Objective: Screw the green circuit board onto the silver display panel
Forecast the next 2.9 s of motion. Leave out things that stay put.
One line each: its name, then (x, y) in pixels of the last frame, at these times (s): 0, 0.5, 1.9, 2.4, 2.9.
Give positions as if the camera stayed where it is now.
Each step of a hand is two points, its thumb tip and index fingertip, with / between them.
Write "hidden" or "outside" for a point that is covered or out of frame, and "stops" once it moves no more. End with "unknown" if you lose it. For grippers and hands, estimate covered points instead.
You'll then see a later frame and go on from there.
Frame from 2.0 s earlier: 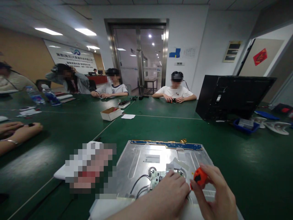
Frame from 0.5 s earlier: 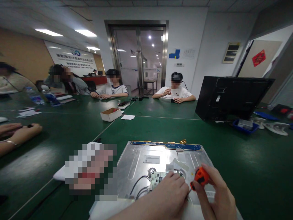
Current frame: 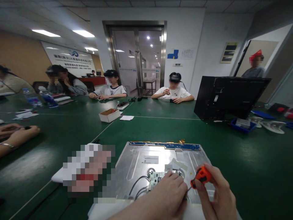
orange and black screwdriver: (200, 178) (209, 181) (206, 202) (210, 199) (228, 179)
silver display panel: (163, 183) (163, 183) (163, 181) (169, 181) (199, 182)
green circuit board: (161, 185) (161, 185) (166, 184) (172, 184) (205, 184)
left hand: (185, 206)/(188, 196) (189, 213)/(189, 195) unknown
right hand: (198, 184)/(202, 167) (206, 185)/(214, 165) (206, 203)/(198, 185) (210, 200)/(203, 186) (224, 176)/(224, 179)

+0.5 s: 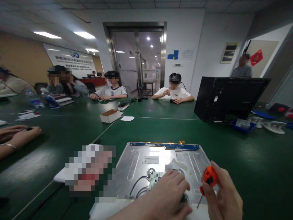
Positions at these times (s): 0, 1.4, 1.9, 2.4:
orange and black screwdriver: (208, 180) (206, 201) (211, 199) (228, 179)
silver display panel: (163, 184) (164, 181) (170, 181) (200, 182)
green circuit board: (162, 185) (167, 184) (173, 184) (205, 184)
right hand: (206, 184)/(213, 165) (206, 203)/(198, 185) (210, 200)/(203, 186) (224, 176)/(224, 179)

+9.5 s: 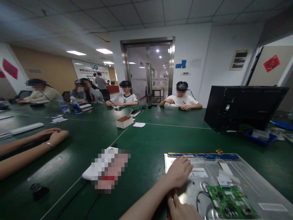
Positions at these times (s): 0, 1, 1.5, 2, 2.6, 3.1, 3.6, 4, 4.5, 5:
orange and black screwdriver: hidden (247, 205) (236, 212) (226, 202) (215, 190) (207, 177) (206, 179) (206, 178) (183, 171) (178, 164)
silver display panel: (220, 196) (198, 194) (188, 195) (185, 195) stops
green circuit board: (230, 202) (204, 199) (192, 201) (188, 201) stops
left hand: (192, 166)/(191, 166) (172, 168)/(175, 162) (159, 167)/(167, 162) (163, 164)/(162, 166) (163, 178)/(164, 177) (164, 180)/(164, 181) (166, 176)/(166, 177) (166, 172)/(166, 174) (160, 207)/(159, 198) (163, 207)/(157, 200)
right hand: (177, 208)/(166, 193) (242, 203)/(234, 191) (233, 213)/(226, 197) unknown

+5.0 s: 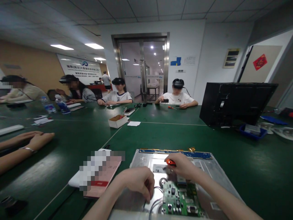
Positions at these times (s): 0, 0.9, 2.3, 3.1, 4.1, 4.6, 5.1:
orange and black screwdriver: (171, 163) (192, 169) (190, 179) (191, 175) (194, 167) (194, 167) (194, 169)
green circuit board: (180, 198) (180, 198) (182, 199) (182, 193) (178, 173) (180, 177) (181, 195)
left hand: (155, 208)/(150, 201) (159, 169)/(160, 167) (162, 197)/(170, 187) (162, 191)/(174, 186) (166, 179)/(161, 186) (166, 182)/(162, 187) (164, 192)/(172, 188)
right hand: (169, 167)/(168, 167) (189, 170)/(186, 172) (185, 185)/(187, 184) (183, 179)/(187, 182) (187, 170)/(190, 175) (188, 170)/(190, 175) (186, 172)/(191, 176)

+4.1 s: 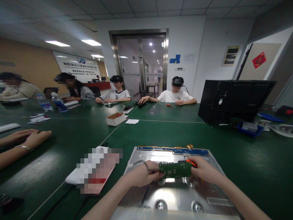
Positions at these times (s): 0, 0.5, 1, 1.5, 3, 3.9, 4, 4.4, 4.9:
orange and black screwdriver: (191, 163) (191, 164) (191, 165) (191, 166) (189, 175) (189, 175) (189, 175) (205, 161) (199, 167)
green circuit board: (175, 170) (177, 174) (178, 191) (178, 195) stops
left hand: (162, 176)/(158, 182) (163, 178)/(159, 183) (161, 188)/(169, 184) (160, 194)/(166, 181) (166, 197)/(164, 181) (166, 195)/(163, 181) (166, 194)/(163, 181) (160, 167)/(160, 169) (158, 167)/(162, 166)
right hand: (184, 167)/(187, 172) (185, 167)/(187, 172) (183, 168)/(188, 173) (183, 169)/(188, 173) (186, 187)/(187, 182) (186, 188)/(187, 183) (187, 188)/(188, 183) (192, 154)/(190, 161) (191, 149)/(182, 163)

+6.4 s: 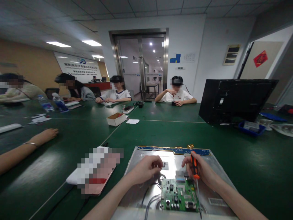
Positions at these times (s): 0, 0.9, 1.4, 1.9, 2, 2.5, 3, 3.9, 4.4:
orange and black screwdriver: (195, 171) (195, 171) (195, 171) (195, 171) (195, 171) (194, 171) (194, 172) (196, 166) (179, 145)
left hand: (158, 171)/(161, 171) (164, 187)/(165, 181) (165, 185)/(165, 181) (164, 185)/(164, 180) (165, 185)/(164, 180) (165, 183)/(165, 178) (164, 181)/(165, 176) (164, 179)/(164, 180) (164, 178)/(164, 180)
right hand: (189, 151)/(184, 168) (189, 151)/(184, 168) (190, 151)/(184, 168) (190, 151)/(183, 167) (190, 151)/(183, 168) (189, 151)/(183, 168) (189, 151)/(182, 168) (191, 148)/(186, 161) (175, 144)/(177, 144)

